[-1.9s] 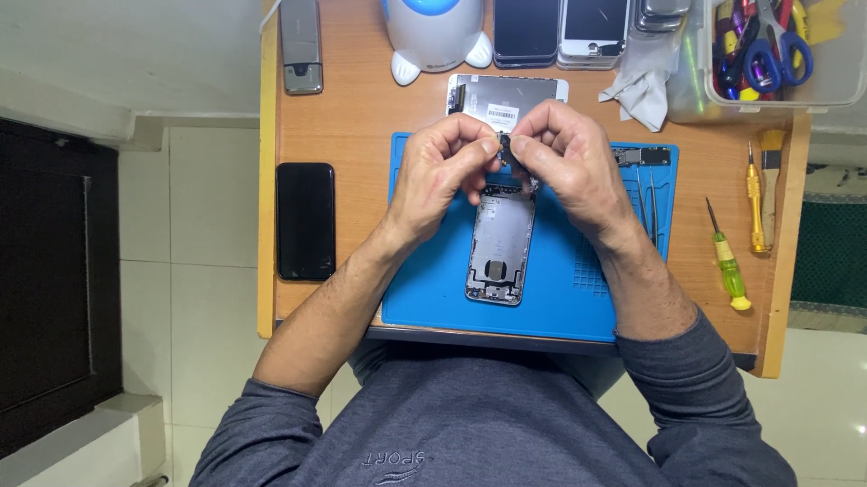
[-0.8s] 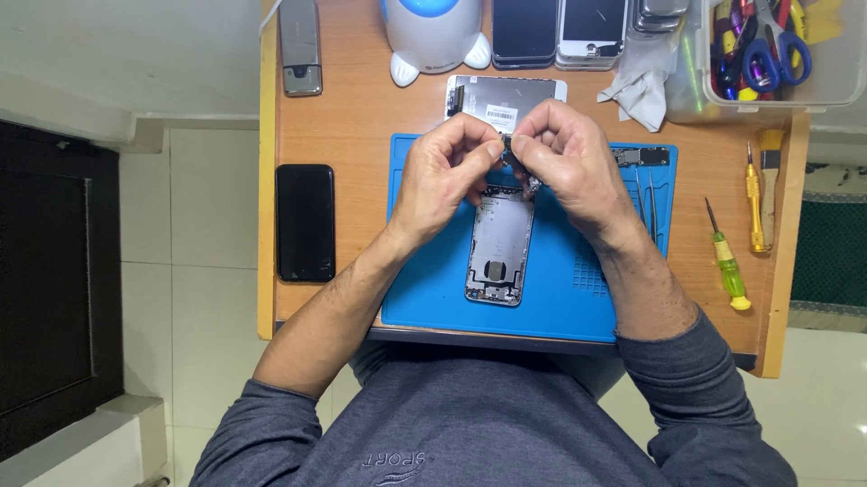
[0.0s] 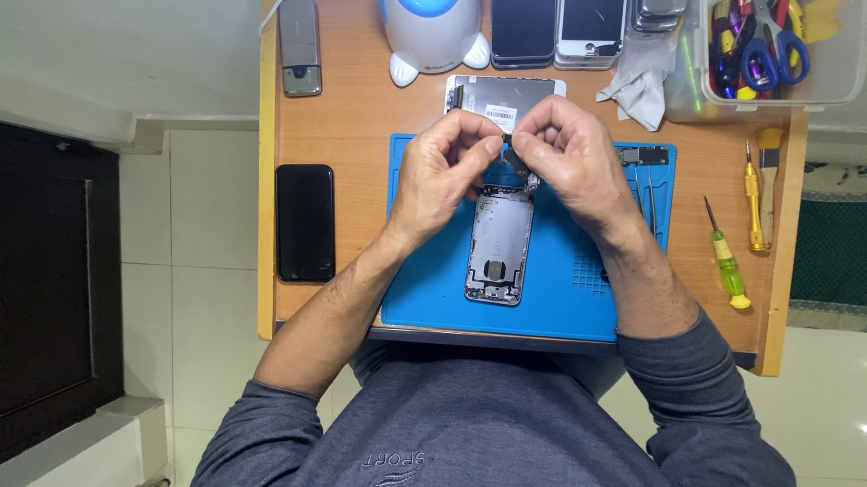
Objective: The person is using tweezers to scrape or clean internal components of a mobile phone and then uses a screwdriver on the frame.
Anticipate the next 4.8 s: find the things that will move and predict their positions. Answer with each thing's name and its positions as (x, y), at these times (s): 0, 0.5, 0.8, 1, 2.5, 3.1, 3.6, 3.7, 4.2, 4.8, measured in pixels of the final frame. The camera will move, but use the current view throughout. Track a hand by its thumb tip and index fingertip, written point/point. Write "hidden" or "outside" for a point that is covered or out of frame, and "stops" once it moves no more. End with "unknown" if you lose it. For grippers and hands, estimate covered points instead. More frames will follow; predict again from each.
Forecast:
small black phone component with flex cable: (509, 149) (634, 111) (637, 133) (638, 131) (641, 146) (626, 154) stops
metal tweezers: (648, 208) (648, 208) (648, 208) (648, 208) (648, 208) (648, 208) (648, 208) (649, 224) (676, 254) (615, 309)
left hand: (498, 142)/(500, 138) (488, 137)/(491, 137) (482, 131)/(485, 132) (486, 133)/(489, 135) (489, 136)/(492, 140) (488, 135)/(491, 138) (492, 139)/(495, 143) (489, 138)/(493, 143) (478, 134)/(482, 139) (482, 146)/(478, 158)
right hand: (513, 137)/(508, 136) (652, 89)/(644, 77) (649, 115)/(646, 102) (646, 124)/(642, 118) (625, 145)/(648, 139) (656, 131)/(662, 123) (636, 240)/(661, 252) (642, 244)/(660, 262) (681, 265)/(689, 286) (582, 249)/(619, 244)

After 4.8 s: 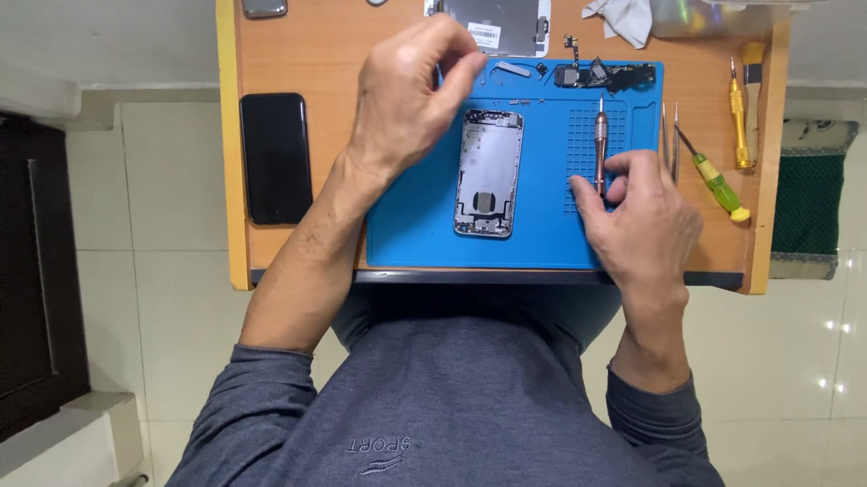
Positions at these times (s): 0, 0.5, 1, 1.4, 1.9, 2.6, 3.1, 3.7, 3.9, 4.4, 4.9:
copper-colored precision screwdriver: (600, 152) (591, 168) (606, 141) (585, 76) (570, 76) (556, 86) (567, 75) (586, 61) (572, 67) stops
left hand: (474, 51)/(469, 67) (477, 234)/(461, 213) (493, 223)/(474, 237) (588, 262)/(583, 279) (683, 359)/(740, 369) (675, 359)/(729, 361) (676, 357)/(729, 360) (497, 108)/(482, 111) (457, 111)/(451, 101) (486, 120)/(480, 84) (482, 116)/(479, 84)
right hand: (575, 180)/(612, 173) (591, 200)/(610, 202) (617, 135)/(625, 131) (588, 68)/(590, 56) (582, 62)/(581, 55) (558, 84)/(568, 74) (577, 67)/(583, 61) (598, 41)/(600, 43) (581, 54)/(584, 52) (576, 50)/(581, 50) (571, 55)/(577, 53)

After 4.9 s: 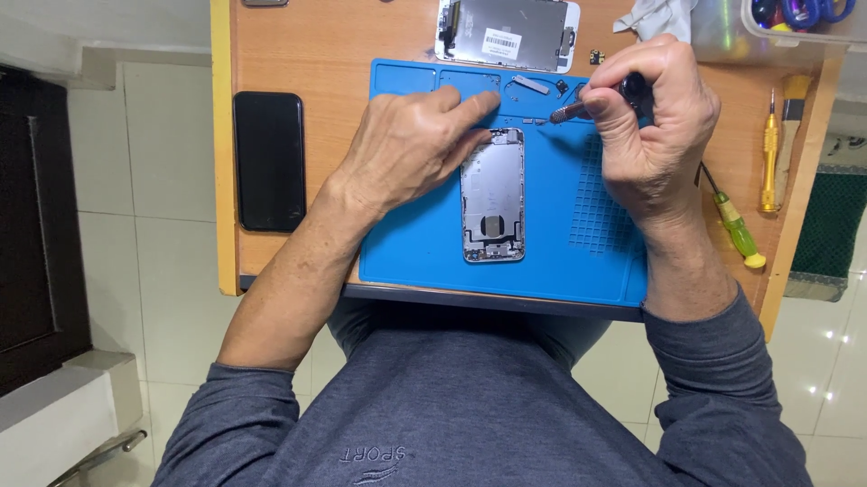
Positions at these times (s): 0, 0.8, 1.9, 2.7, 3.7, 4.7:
copper-colored precision screwdriver: (588, 106) (583, 108) (605, 101) (569, 119) (562, 125) (564, 118)
left hand: (490, 132)/(490, 98) (465, 134)/(449, 130) (462, 138)/(446, 139) stops
right hand: (592, 90)/(600, 83) (593, 94)/(600, 84) (626, 83)/(635, 76) (571, 112)/(578, 103) (560, 132)/(553, 90) (552, 116)/(558, 62)

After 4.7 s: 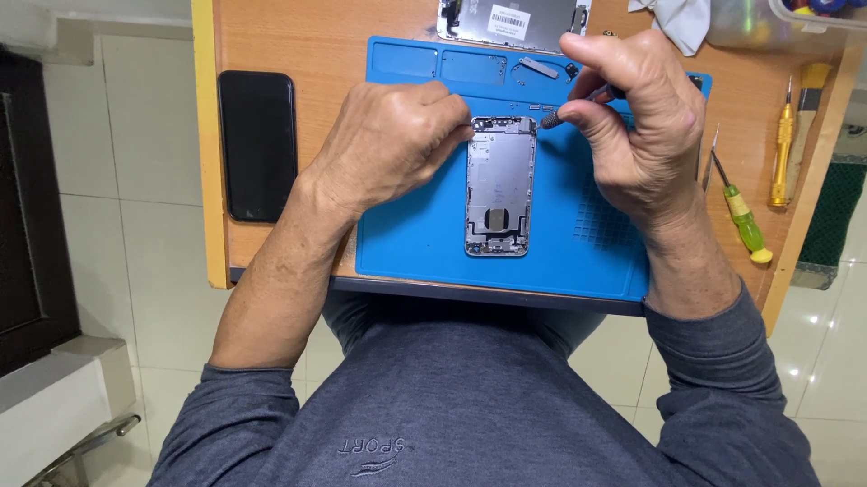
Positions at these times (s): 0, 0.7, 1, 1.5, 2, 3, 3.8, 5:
right hand: (565, 104)/(574, 45) (559, 92)/(591, 29) (555, 102)/(571, 48) (559, 104)/(574, 42) (556, 105)/(572, 45) (572, 91)/(591, 28) (563, 96)/(588, 28) (558, 97)/(582, 31)

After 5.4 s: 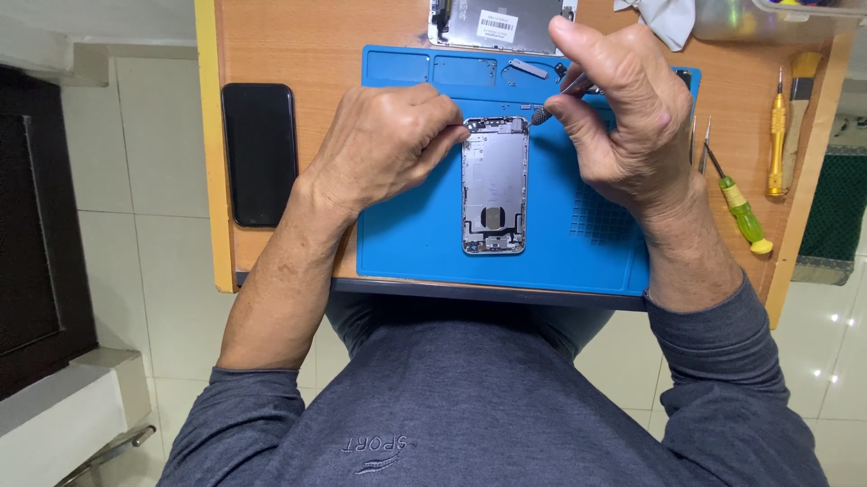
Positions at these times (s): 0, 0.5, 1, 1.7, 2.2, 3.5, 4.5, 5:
copper-colored precision screwdriver: (566, 97) (568, 97) (572, 100) (558, 79) (555, 83) (588, 94) (568, 107) (566, 106)
left hand: (462, 126)/(444, 124) (461, 126)/(445, 124) (462, 125)/(446, 123) (465, 97)/(457, 86) (466, 85)/(479, 73) (463, 109)/(447, 115) (466, 117)/(458, 113) (466, 117)/(458, 113)
right hand: (549, 91)/(564, 32) (552, 88)/(568, 29) (564, 85)/(574, 37) (554, 72)/(567, 58) (557, 73)/(556, 70) (570, 89)/(588, 49) (550, 102)/(575, 64) (546, 103)/(573, 67)

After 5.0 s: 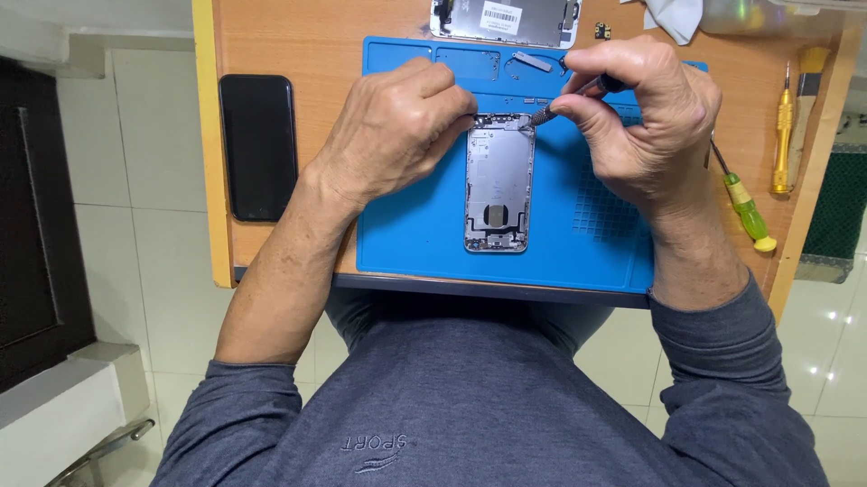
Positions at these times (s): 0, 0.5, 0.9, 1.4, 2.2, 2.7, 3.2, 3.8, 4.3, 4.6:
right hand: (550, 97)/(578, 59) (547, 100)/(578, 59) (540, 104)/(552, 64) (548, 90)/(545, 61) (539, 99)/(547, 53) (551, 85)/(548, 57) (557, 79)/(554, 45) (548, 92)/(558, 33) (547, 85)/(550, 53) (543, 103)/(554, 42)

